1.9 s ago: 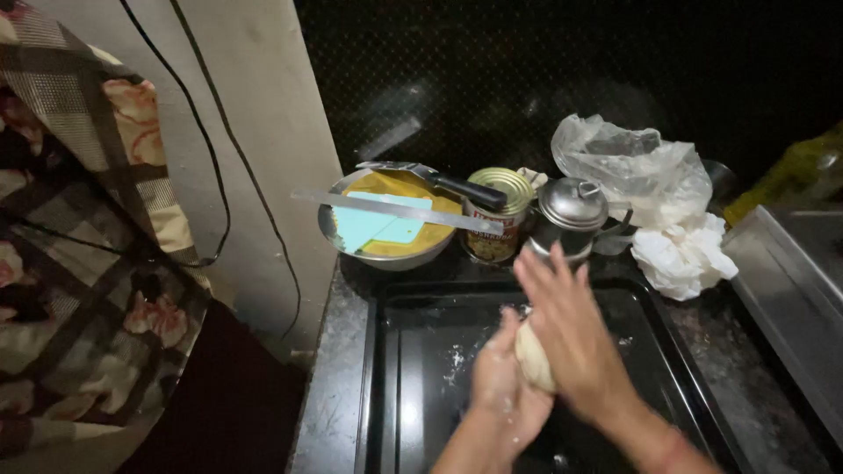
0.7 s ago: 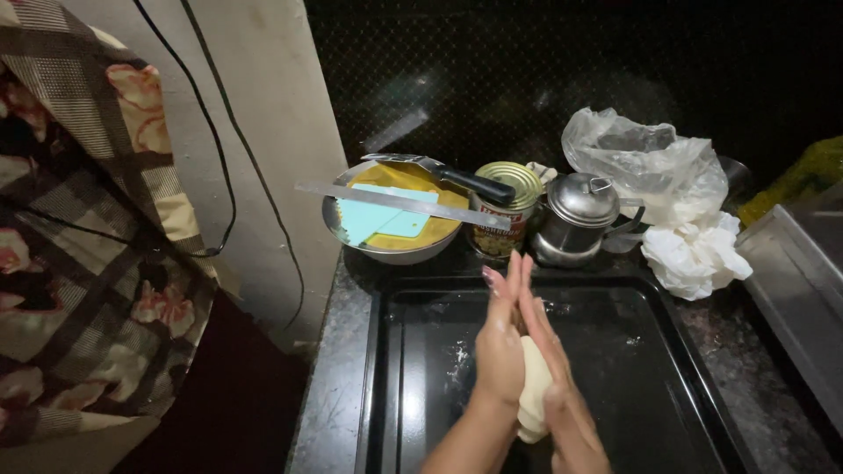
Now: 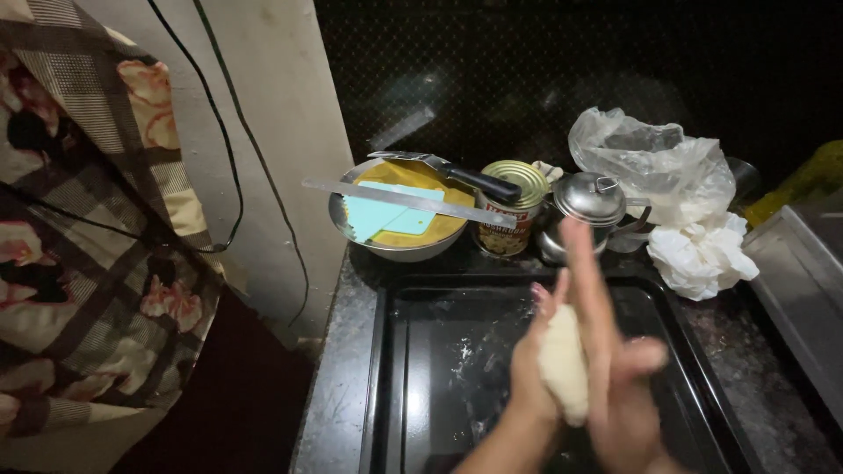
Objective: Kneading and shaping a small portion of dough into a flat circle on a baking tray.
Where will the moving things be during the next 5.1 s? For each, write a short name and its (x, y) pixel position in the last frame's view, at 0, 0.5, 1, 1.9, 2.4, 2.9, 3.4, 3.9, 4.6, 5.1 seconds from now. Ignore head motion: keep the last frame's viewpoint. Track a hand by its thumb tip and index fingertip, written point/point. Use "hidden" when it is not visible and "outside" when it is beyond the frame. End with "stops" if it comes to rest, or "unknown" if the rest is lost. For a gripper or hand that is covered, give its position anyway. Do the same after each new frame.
pale round portion of dough: (564, 363) (546, 376) (552, 348) (529, 357) (541, 341) (521, 352) (519, 358) (551, 336) (544, 343) (510, 356)
left hand: (548, 302)/(567, 282) (509, 280)/(527, 247) (516, 290)/(544, 254) (473, 296)/(509, 294) (505, 315)/(549, 321) (484, 305)/(527, 302) (479, 308)/(514, 300) (515, 308)/(555, 319) (511, 305)/(538, 305) (463, 278)/(535, 279)
right hand: (668, 351)/(577, 227) (588, 372)/(552, 290) (588, 326)/(549, 298) (547, 352)/(525, 338) (537, 338)/(544, 318) (515, 364)/(531, 320) (545, 347)/(510, 321) (556, 337)/(569, 303) (547, 341)/(539, 310) (505, 380)/(518, 351)

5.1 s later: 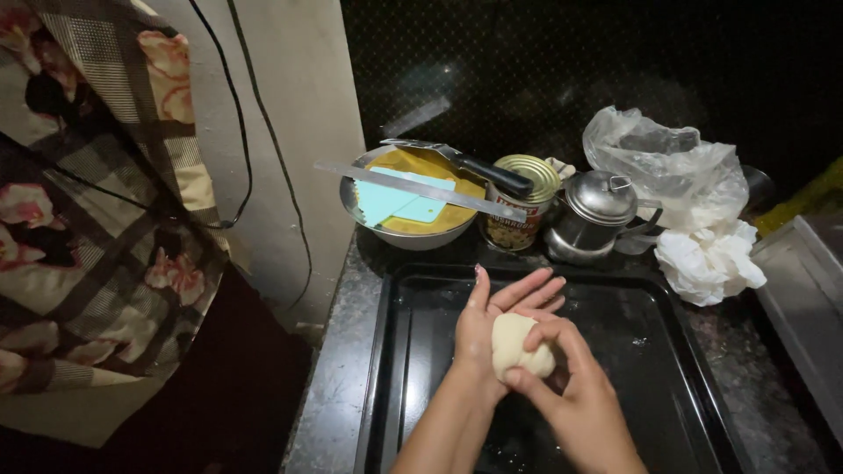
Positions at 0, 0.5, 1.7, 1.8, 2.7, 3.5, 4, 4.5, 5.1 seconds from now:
pale round portion of dough: (519, 348) (524, 328) (586, 351) (582, 343) (529, 349) (543, 376) (563, 376) (581, 369) (591, 375)
left hand: (476, 268)/(547, 273) (515, 294)/(531, 293) (584, 337)/(563, 342) (565, 324)/(569, 336) (502, 298)/(539, 300) (504, 272)/(563, 268) (517, 273)/(565, 260) (544, 268)/(566, 238) (547, 283)/(547, 251)
right hand: (513, 370)/(527, 342) (591, 325)/(539, 300) (649, 267)/(604, 315) (656, 264)/(604, 305) (608, 329)/(552, 297) (566, 382)/(556, 300) (588, 383)/(573, 302) (615, 356)/(592, 297) (685, 345)/(593, 266)

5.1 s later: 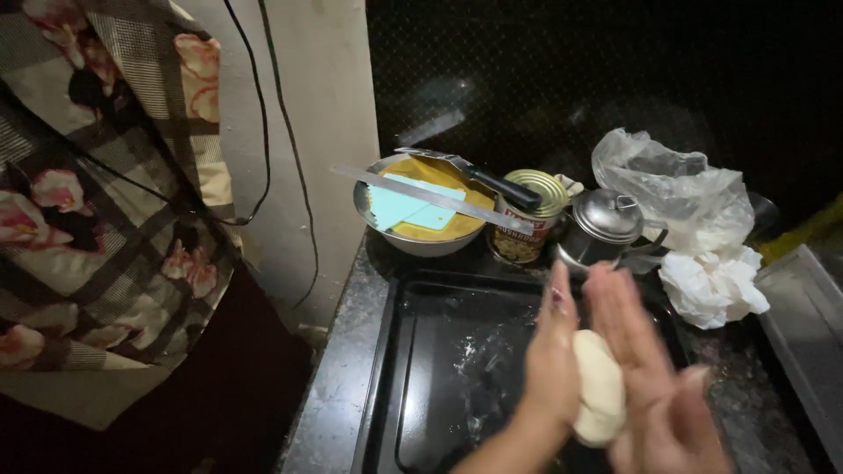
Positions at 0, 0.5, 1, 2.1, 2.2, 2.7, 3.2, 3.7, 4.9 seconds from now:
pale round portion of dough: (598, 387) (622, 385) (630, 392) (577, 393) (561, 387) (535, 361) (532, 364) (542, 347) (549, 349)
left hand: (558, 294)/(558, 263) (581, 294)/(581, 260) (583, 308)/(584, 273) (483, 285)/(604, 268) (464, 284)/(584, 263) (479, 307)/(487, 299) (475, 331)/(475, 311) (481, 334)/(484, 317) (481, 332)/(490, 324)
right hand: (697, 358)/(605, 279) (796, 383)/(683, 239) (797, 386)/(700, 227) (762, 381)/(604, 264) (584, 390)/(567, 281) (570, 344)/(591, 326) (516, 432)/(518, 352) (557, 330)/(571, 303) (592, 341)/(596, 318)

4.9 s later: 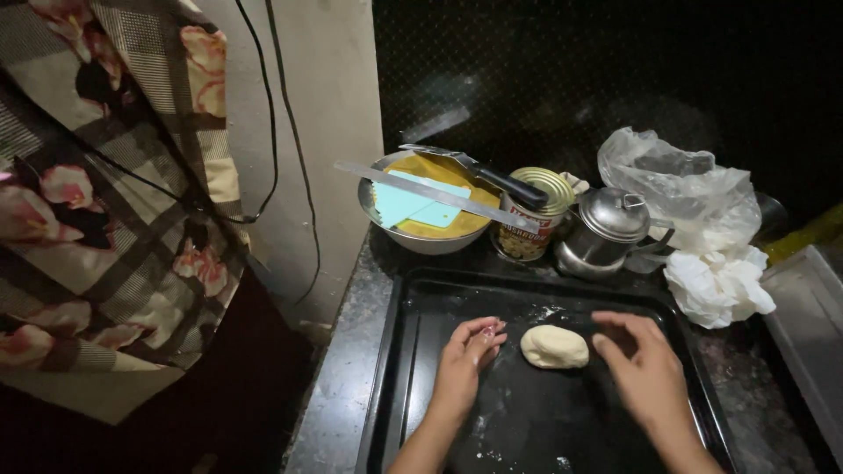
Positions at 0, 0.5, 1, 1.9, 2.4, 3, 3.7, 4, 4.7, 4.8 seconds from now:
pale round portion of dough: (555, 348) (563, 351) (547, 356) (520, 355) (538, 367) (570, 389) (602, 386) (566, 415) (558, 414) (561, 406)
left hand: (486, 331)/(494, 322) (530, 341)/(540, 333) (532, 333)/(548, 333) (480, 315)/(538, 302) (482, 301)/(548, 282) (594, 399)/(615, 330) (541, 301)/(602, 282) (540, 323)/(584, 312) (466, 293)/(546, 289) (471, 293)/(543, 295)
right hand: (598, 340)/(602, 317) (572, 347)/(552, 333) (582, 355)/(558, 343) (564, 365)/(552, 326) (521, 417)/(521, 356) (581, 332)/(566, 276) (649, 351)/(625, 259) (586, 445)/(561, 303) (573, 414)/(584, 389) (568, 384)/(566, 366)

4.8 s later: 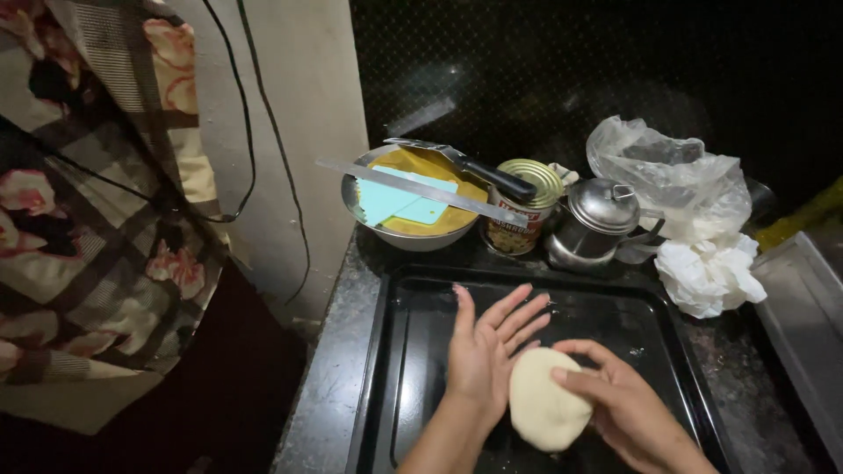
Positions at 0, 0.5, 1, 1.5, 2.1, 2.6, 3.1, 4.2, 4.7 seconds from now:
pale round portion of dough: (549, 399) (548, 394) (538, 366) stops
steel plate holding yellow board, scrapers, ruler and spatula: (414, 191) (414, 191) (414, 191) (417, 192) (371, 166) (375, 162) (381, 172) (389, 189) (402, 194)
small scrap of dough: hidden hidden hidden hidden hidden hidden hidden (475, 254) (547, 324)
left hand: (454, 288)/(529, 286) (532, 326)/(546, 321) (423, 240)/(446, 251) (425, 233)/(443, 242) (381, 211)/(405, 220) (382, 206)/(400, 214) (391, 211)/(409, 219) (399, 224)/(415, 234) (407, 226)/(426, 253)
right hand: (557, 376)/(555, 357) (551, 385)/(534, 368) (564, 356)/(555, 320) (536, 321)/(525, 303) (466, 233)/(464, 218) (420, 200)/(420, 189) (415, 204)/(412, 190) (481, 256)/(469, 242) (551, 340)/(546, 311)

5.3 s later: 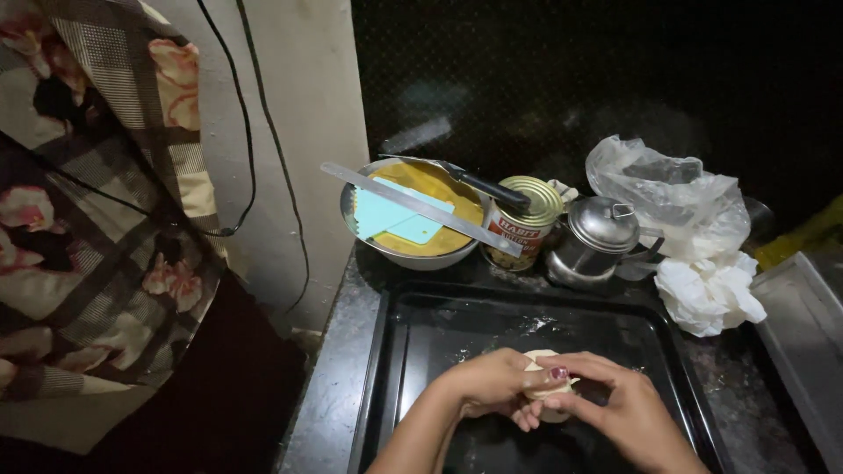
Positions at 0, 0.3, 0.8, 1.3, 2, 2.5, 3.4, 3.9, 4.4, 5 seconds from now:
pale round portion of dough: (548, 399) (548, 399) (548, 399) (548, 399) (548, 399) (548, 399) (548, 399) (543, 403) (572, 353) (513, 402)
small scrap of dough: (556, 386) (559, 392) (489, 348) (533, 345) (515, 314) (485, 247) hidden hidden hidden hidden
left hand: (560, 372)/(546, 405) (545, 368)/(534, 395) (504, 316)/(507, 310) (470, 279)/(498, 317) (420, 252)/(441, 263) (417, 249)/(438, 261) (422, 250)/(442, 263) (424, 249)/(453, 276) (479, 340)/(500, 353) (453, 347)/(476, 343)
right hand: (550, 399)/(547, 353) (568, 399)/(570, 386) (554, 378)/(560, 364) (520, 354)/(516, 325) (530, 315)/(503, 290) (495, 254)/(494, 251) (549, 333)/(545, 311) (543, 426)/(560, 394) (589, 394)/(574, 375) (533, 442)/(506, 410)

